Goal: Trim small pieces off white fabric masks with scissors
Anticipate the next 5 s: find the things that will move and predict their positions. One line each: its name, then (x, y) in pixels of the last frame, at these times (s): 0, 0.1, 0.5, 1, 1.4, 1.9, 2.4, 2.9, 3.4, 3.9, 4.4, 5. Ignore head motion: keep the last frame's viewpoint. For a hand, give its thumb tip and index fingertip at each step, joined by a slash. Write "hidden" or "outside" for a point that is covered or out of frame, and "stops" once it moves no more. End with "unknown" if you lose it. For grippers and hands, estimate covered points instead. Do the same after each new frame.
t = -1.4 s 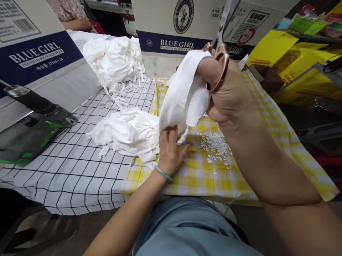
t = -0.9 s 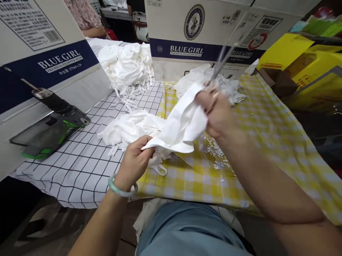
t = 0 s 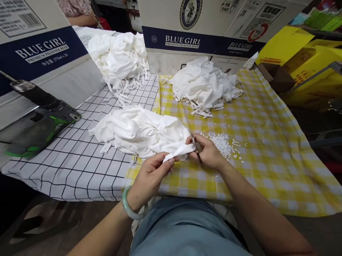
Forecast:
scissors with copper handles: (195, 146) (194, 152) (194, 149) (212, 164) (217, 168) (217, 168) (219, 169) (225, 173) (205, 144) (193, 132) (263, 110) (183, 122)
white fabric mask: (175, 140) (172, 141) (173, 137) (180, 138) (185, 140) (186, 140) (186, 141) (191, 144) (179, 151) (181, 152) (192, 110) (207, 71)
left hand: (177, 159)/(179, 162) (177, 162)/(179, 164) (175, 157)/(183, 163) (200, 152)/(206, 160) (210, 156)/(218, 165) (212, 157)/(215, 167) (214, 158)/(220, 164) (224, 160)/(228, 170) (180, 170)/(179, 155) (179, 157)/(182, 139) (200, 100)/(205, 87) (165, 139)/(165, 141)
right hand: (184, 154)/(188, 145) (183, 164)/(184, 151) (175, 158)/(181, 155) (199, 171)/(210, 164) (206, 174)/(221, 175) (206, 172)/(221, 175) (208, 170)/(223, 177) (216, 170)/(230, 181) (196, 146)/(202, 136) (190, 144)/(189, 141) (232, 116)/(232, 112) (181, 129)/(183, 126)

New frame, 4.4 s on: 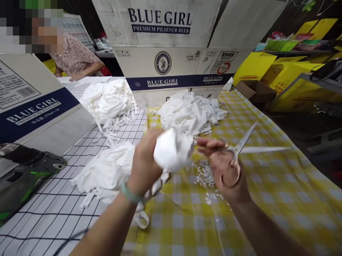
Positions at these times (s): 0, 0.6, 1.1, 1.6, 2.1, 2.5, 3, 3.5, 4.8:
scissors with copper handles: (236, 152) (170, 158) (174, 165) (176, 176) (184, 191) (199, 203) (200, 205) (202, 204) (208, 208)
white fabric mask: (173, 149) (184, 108) hidden hidden hidden hidden hidden hidden hidden
white fabric mask: hidden (147, 172) (148, 175) (145, 195) (154, 186) (161, 182) (163, 183) (164, 184) (173, 197)
left hand: (174, 144)/(176, 132) (151, 182)/(151, 183) (147, 179)/(147, 173) (145, 199)/(151, 212) (169, 185)/(174, 199) (185, 190)/(190, 203) (191, 193)/(194, 208) (193, 195)/(198, 208) (167, 169)/(172, 168)
right hand: (208, 160)/(208, 153) (169, 165)/(170, 162) (156, 178)/(163, 172) (157, 199)/(164, 190) (169, 203)/(176, 200) (188, 214)/(203, 213) (190, 217)/(209, 216) (192, 217)/(210, 218) (196, 209)/(202, 208)

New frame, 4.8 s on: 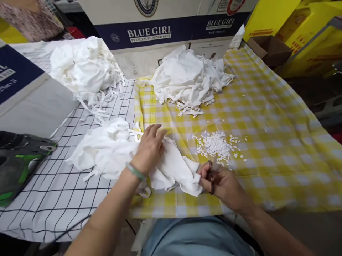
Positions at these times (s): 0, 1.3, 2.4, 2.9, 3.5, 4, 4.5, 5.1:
scissors with copper handles: (211, 176) (183, 153) (180, 178) (180, 177) (206, 178) (230, 184) (249, 71) (166, 152)
white fabric mask: (174, 169) (166, 176) (167, 165) (167, 163) (165, 164) (170, 173) (156, 137) (153, 170)
left hand: (166, 143)/(171, 141) (155, 155)/(165, 168) (163, 171)/(171, 181) (165, 171)/(173, 182) (200, 169)/(200, 183) (137, 190)/(141, 200) (66, 41)/(94, 61) (140, 147)/(146, 147)
right hand: (198, 178)/(204, 177) (168, 167)/(175, 162) (172, 198)/(189, 189) (173, 194)/(192, 189) (196, 190)/(215, 196) (206, 190)/(212, 174) (202, 101)/(227, 103) (163, 160)/(174, 154)

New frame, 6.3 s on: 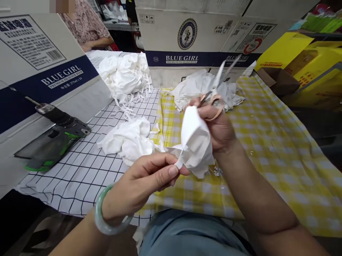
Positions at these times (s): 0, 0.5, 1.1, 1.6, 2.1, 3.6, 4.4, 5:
scissors with copper handles: (214, 92) (182, 144) (179, 151) (195, 174) (194, 175) (217, 178) (248, 157) (204, 147)
white fabric mask: (194, 142) (185, 165) (171, 169) (188, 161) (188, 160) (190, 156) (200, 156) (169, 144)
left hand: (178, 163)/(187, 169) (165, 158)/(172, 166) (167, 157)/(176, 165) (180, 163)/(186, 173) (182, 165)/(189, 175) (210, 166)/(215, 175) (180, 130)/(184, 143) (122, 110)/(128, 118)
right hand: (186, 108)/(190, 112) (174, 159)/(183, 151) (168, 162)/(174, 162) (188, 190)/(204, 185) (189, 190)/(206, 185) (212, 186)/(230, 191) (240, 160)/(230, 165) (193, 156)/(200, 153)

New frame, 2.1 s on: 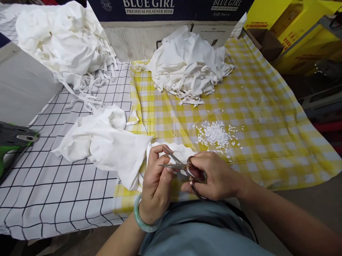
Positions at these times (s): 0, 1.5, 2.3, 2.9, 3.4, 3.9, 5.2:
scissors with copper handles: (186, 169) (212, 166) (247, 138) (195, 133) (191, 119) (199, 113) (202, 118)
white fabric mask: (176, 155) (178, 149) (191, 154) (144, 140) (158, 136) (162, 130) (155, 134)
left hand: (169, 164)/(179, 173) (204, 156)/(210, 166) (154, 119)/(164, 140) (14, 95)/(23, 113) (78, 86)/(91, 96) (117, 112)/(119, 107) (118, 146)/(120, 144)
right hand: (182, 188)/(201, 178) (208, 176)/(227, 178) (239, 143)/(225, 148) (182, 146)/(190, 140) (177, 127)/(181, 124) (184, 111)/(189, 111) (188, 122)/(191, 123)

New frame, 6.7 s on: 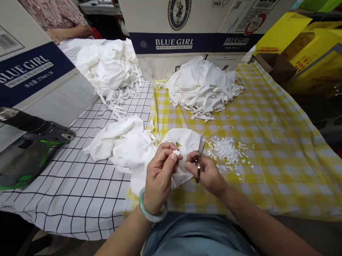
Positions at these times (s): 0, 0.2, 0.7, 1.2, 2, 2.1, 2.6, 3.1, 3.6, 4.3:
scissors with copper handles: (199, 158) (203, 171) (204, 174) (204, 176) (219, 176) (225, 178) (208, 160) (202, 164) (226, 139) (204, 149)
white fabric mask: (182, 148) (183, 146) (187, 145) (187, 144) (191, 145) (194, 148) (188, 156) (190, 186) (206, 44) (192, 66)
white fabric mask: hidden hidden hidden hidden hidden hidden hidden hidden (157, 152) (142, 163)
left hand: (176, 153)/(181, 161) (186, 159)/(191, 167) (191, 163)/(195, 171) (192, 166)/(198, 169) (215, 164)/(220, 172) (221, 164)/(225, 173) (191, 184)/(190, 163) (184, 181)/(191, 172) (221, 111)/(215, 92) (157, 128)/(159, 129)
right hand: (182, 166)/(187, 167) (192, 184)/(206, 181) (195, 189)/(212, 186) (194, 189)/(211, 187) (211, 182)/(228, 191) (215, 179)/(229, 191) (201, 165)/(204, 156) (196, 176)/(200, 174) (212, 140)/(208, 142) (188, 156)/(197, 147)

